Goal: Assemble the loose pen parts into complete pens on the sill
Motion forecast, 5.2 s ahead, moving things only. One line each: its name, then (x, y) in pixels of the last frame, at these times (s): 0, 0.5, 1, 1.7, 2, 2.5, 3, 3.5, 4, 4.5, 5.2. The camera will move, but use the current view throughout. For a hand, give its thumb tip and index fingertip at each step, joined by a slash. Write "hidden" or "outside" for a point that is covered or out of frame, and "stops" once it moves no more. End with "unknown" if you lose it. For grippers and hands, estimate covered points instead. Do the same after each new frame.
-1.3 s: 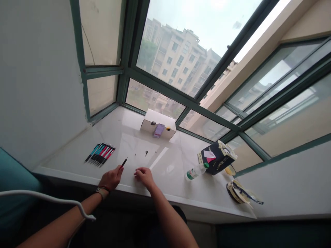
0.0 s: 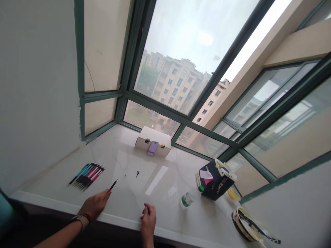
red pen barrel with black grip: (110, 189) (99, 223) outside outside outside outside (103, 227) (107, 225) (107, 237) outside outside
left hand: (110, 193)/(111, 193) (101, 218)/(115, 210) (105, 241)/(123, 217) outside outside (103, 246)/(116, 214) (102, 220)/(118, 203) (108, 228)/(123, 210) (113, 243)/(120, 228) outside outside
right hand: (145, 205)/(143, 203) (144, 239)/(141, 230) outside outside outside outside outside/(118, 247) (124, 247)/(120, 240) (129, 247)/outside outside outside

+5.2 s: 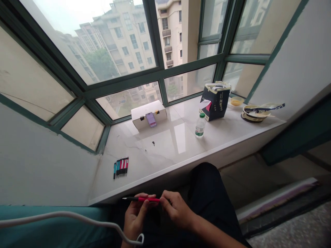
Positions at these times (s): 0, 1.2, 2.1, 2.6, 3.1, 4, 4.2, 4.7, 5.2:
red pen barrel with black grip: (143, 199) (145, 190) (128, 192) (127, 190) (134, 192) (140, 197) (139, 198) (137, 200) (149, 183)
black pen clicker cap with clip: (154, 143) (154, 143) (153, 143) (156, 170) (155, 175) (155, 186) (154, 188) (152, 193) (161, 171)
left hand: (150, 200)/(146, 196) (146, 192)/(147, 188) (128, 190)/(133, 187) (121, 190)/(131, 183) (129, 192)/(140, 186) (138, 197)/(145, 191) (138, 197)/(145, 191) (136, 199)/(143, 194) (146, 193)/(150, 183)

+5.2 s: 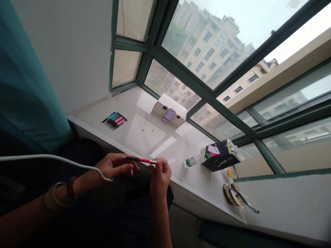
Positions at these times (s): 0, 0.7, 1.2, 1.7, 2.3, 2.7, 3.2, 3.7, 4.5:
red pen barrel with black grip: (140, 160) (143, 166) (144, 167) (140, 166) (140, 167) (142, 166) (142, 156) (142, 170) (144, 161)
black pen clicker cap with clip: (156, 163) (152, 160) (148, 157) (146, 158) (146, 154) (145, 157) (147, 156) stops
left hand: (134, 165)/(139, 160) (144, 174)/(145, 170) (138, 171)/(139, 177) (138, 170)/(142, 172) (139, 170)/(140, 179) (142, 171)/(146, 172) (144, 161)/(149, 158) (140, 169)/(134, 184) (144, 166)/(139, 176)
right hand: (159, 162)/(156, 164) (158, 157)/(152, 154) (157, 159)/(146, 158) (157, 157)/(151, 150) (157, 152)/(150, 152) (156, 152)/(151, 154) (152, 146)/(147, 146) (159, 153)/(150, 156) (157, 151)/(151, 150)

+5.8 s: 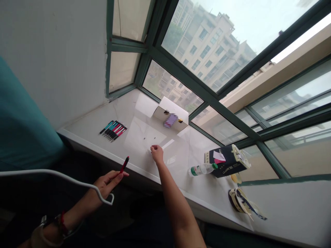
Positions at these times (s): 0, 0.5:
red pen barrel with black grip: (123, 169) (111, 163)
black pen clicker cap with clip: (127, 159) (122, 171)
left hand: (125, 177)/(127, 175) (119, 165)/(121, 164)
right hand: (151, 147)/(151, 146) (145, 138)/(144, 138)

